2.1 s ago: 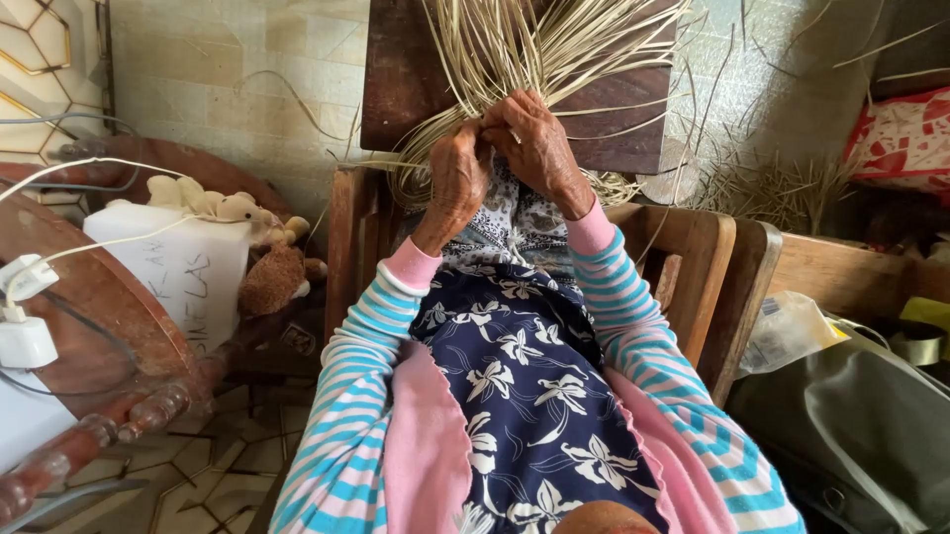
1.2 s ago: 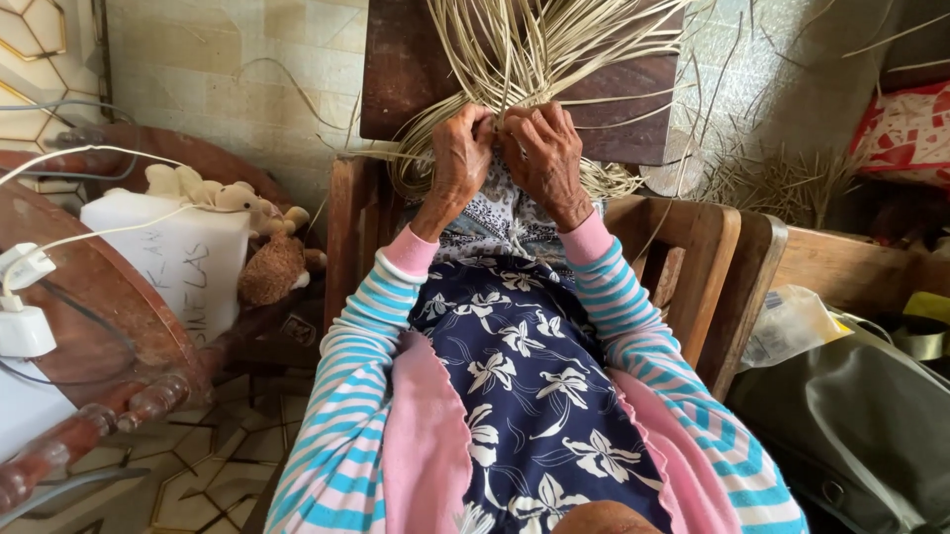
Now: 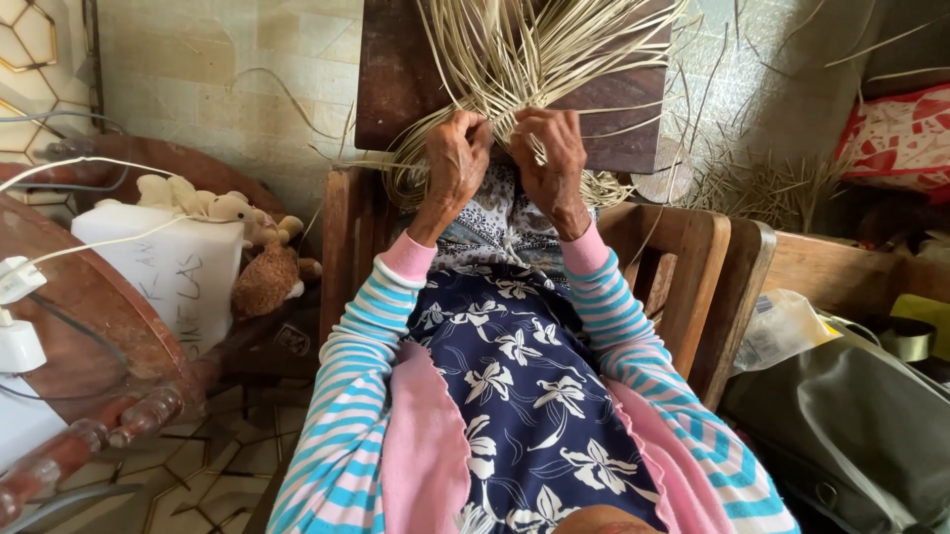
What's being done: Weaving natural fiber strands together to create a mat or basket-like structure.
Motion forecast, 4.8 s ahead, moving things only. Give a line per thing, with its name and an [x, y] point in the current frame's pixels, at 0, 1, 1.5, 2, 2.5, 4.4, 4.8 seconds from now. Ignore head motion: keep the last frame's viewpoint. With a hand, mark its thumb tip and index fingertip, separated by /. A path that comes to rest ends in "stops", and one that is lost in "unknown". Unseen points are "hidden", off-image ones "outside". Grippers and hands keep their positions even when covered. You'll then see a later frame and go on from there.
partly woven bundle of straw strands: [509, 95] [516, 102] [521, 106] [522, 108] [523, 112] [530, 114] [529, 99]
left hand: [487, 122]/[482, 133] [489, 127]/[488, 139] [503, 130]/[491, 138] [498, 123]/[491, 138] [493, 132]/[494, 149] [496, 134]/[496, 146] [502, 128]/[508, 110]
right hand: [517, 132]/[515, 134] [503, 147]/[510, 148] [517, 150]/[522, 147] [518, 145]/[526, 154] [521, 147]/[546, 173] [724, 48]/[833, 23] [514, 185]/[508, 179]

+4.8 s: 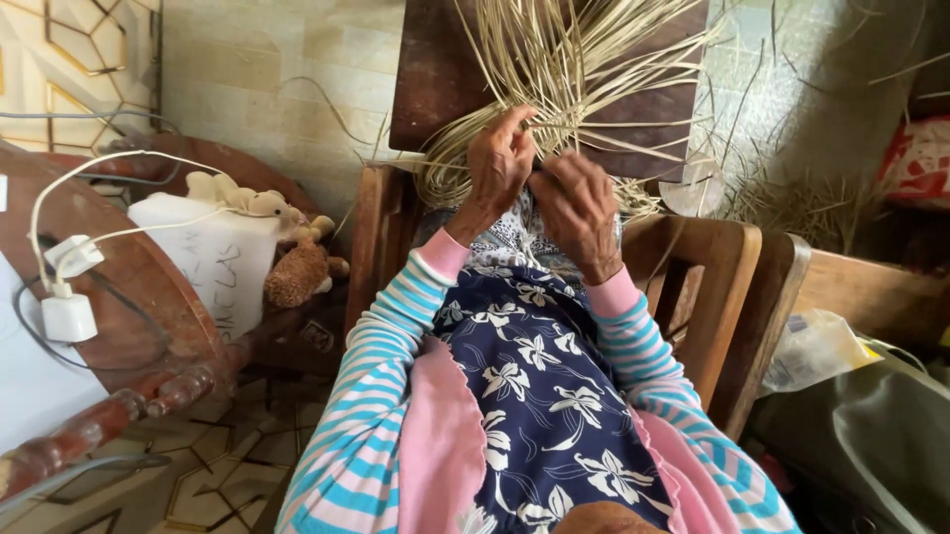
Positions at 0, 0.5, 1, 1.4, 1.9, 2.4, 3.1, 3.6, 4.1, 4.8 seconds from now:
partly woven bundle of straw strands: [552, 107] [550, 117] [554, 117] [562, 107] [563, 108] [572, 101] [571, 108] [570, 111] [553, 100] [551, 96]
left hand: [526, 135]/[532, 117] [495, 68]/[499, 77] [535, 134]/[513, 131] [555, 110]/[547, 96] [564, 117]/[536, 115] [564, 111]/[533, 123] [564, 117]/[564, 122] [562, 122]/[554, 119] [561, 118]/[542, 111] [567, 125]/[536, 136]
right hand: [535, 187]/[529, 182] [579, 175]/[553, 150] [571, 167]/[555, 146] [571, 169]/[554, 148] [599, 128]/[604, 110] [601, 102]/[601, 108] [592, 113]/[598, 120] [593, 113]/[599, 105] [568, 106]/[567, 109] [567, 118]/[574, 125]

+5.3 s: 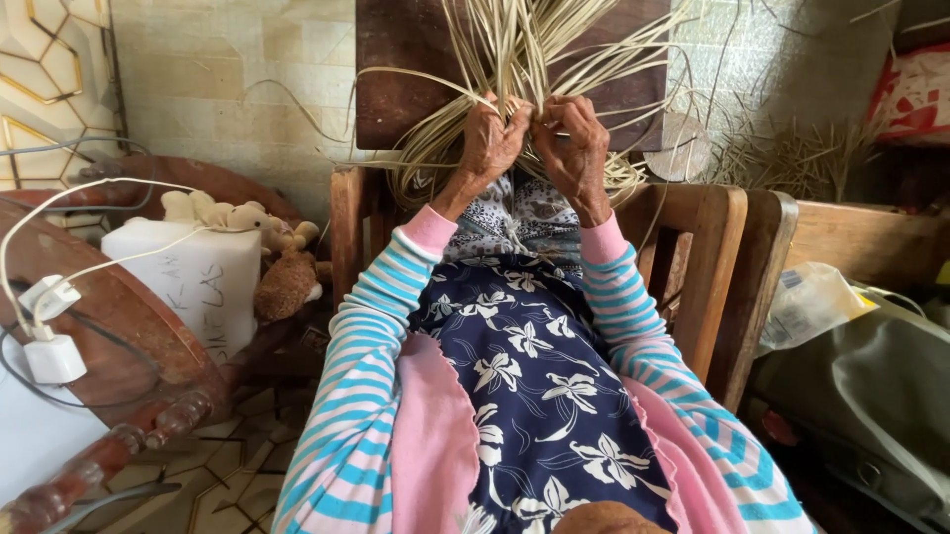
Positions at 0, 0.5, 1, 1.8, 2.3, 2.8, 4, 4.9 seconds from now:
left hand: [526, 104]/[516, 111] [529, 105]/[513, 108] [528, 110]/[522, 110] [526, 111]/[513, 103] [525, 109]/[526, 129] [535, 114]/[527, 108] [521, 106]/[521, 119] [530, 118]/[534, 101]
right hand: [539, 120]/[541, 125] [534, 125]/[539, 126] [576, 131]/[585, 131] [544, 94]/[540, 112] [561, 93]/[561, 101] [545, 104]/[559, 99] [672, 115]/[669, 130] [506, 194]/[542, 129]

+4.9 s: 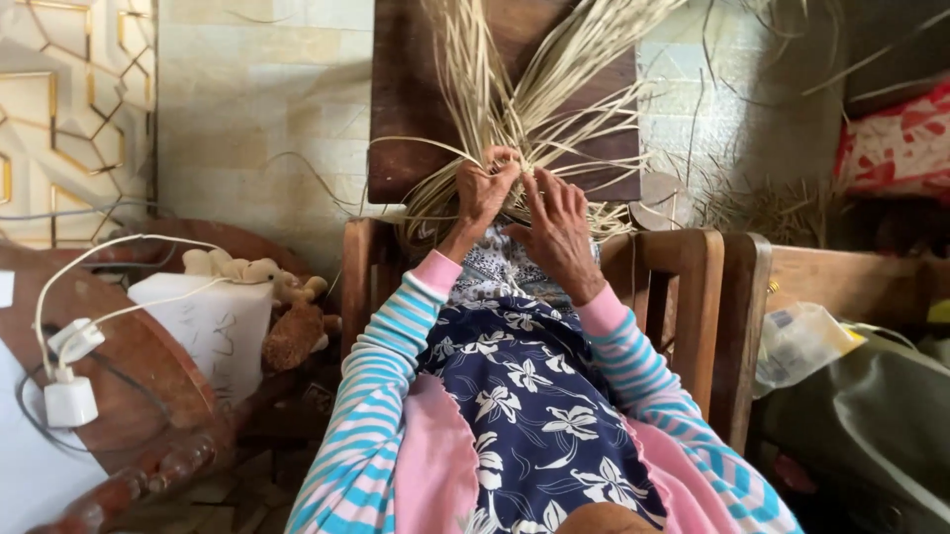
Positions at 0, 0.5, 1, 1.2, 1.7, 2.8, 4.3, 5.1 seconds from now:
partly woven bundle of straw strands: [518, 144] [510, 164] [505, 165] [506, 164] [509, 159] stops
left hand: [516, 168]/[519, 155] [436, 117]/[466, 102] [313, 66]/[323, 56] [401, 130]/[400, 136] [491, 175]/[490, 178] [492, 172]/[486, 176] [505, 178]/[503, 178] [507, 176]/[503, 180]
right hand: [497, 231]/[525, 175] [514, 206]/[524, 191] [523, 204]/[524, 189] [528, 208]/[525, 186] [525, 209]/[522, 187] [508, 231]/[531, 190] [499, 173]/[499, 171] [510, 198]/[511, 197]

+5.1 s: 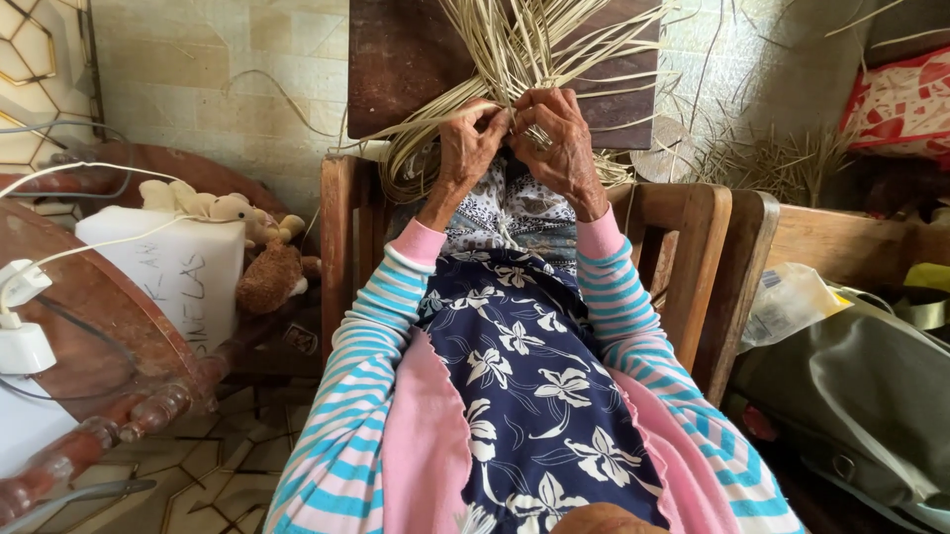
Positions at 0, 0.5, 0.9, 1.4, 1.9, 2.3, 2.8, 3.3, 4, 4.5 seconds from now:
right hand: [515, 135]/[517, 134] [542, 111]/[546, 131] [528, 133]/[536, 144] [531, 130]/[544, 148] [522, 109]/[536, 111] [522, 96]/[532, 107] [532, 85]/[542, 94] [519, 107]/[526, 109] [527, 130]/[532, 119] [532, 133]/[529, 133]

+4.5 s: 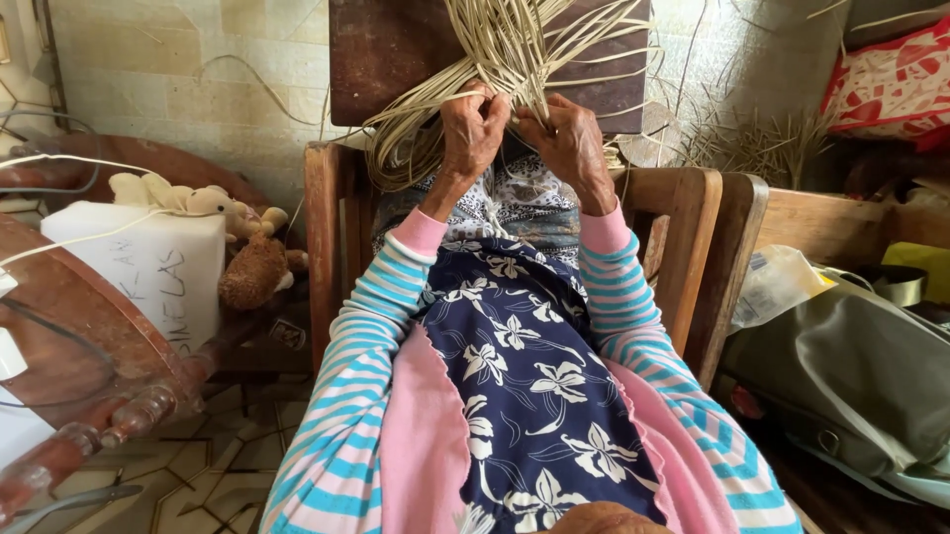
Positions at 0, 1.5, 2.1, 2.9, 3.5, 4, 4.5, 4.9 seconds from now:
left hand: [496, 95]/[490, 116] [495, 101]/[501, 106] [512, 98]/[500, 98] [510, 92]/[499, 109] [503, 91]/[502, 101] [509, 95]/[507, 99] [502, 98]/[504, 102] [512, 98]/[504, 86]
right hand: [522, 117]/[519, 116] [506, 100]/[512, 93] [509, 99]/[511, 97] [513, 119]/[525, 120] [532, 119]/[554, 144] [527, 111]/[538, 120] [521, 88]/[525, 86] [517, 89]/[530, 94]

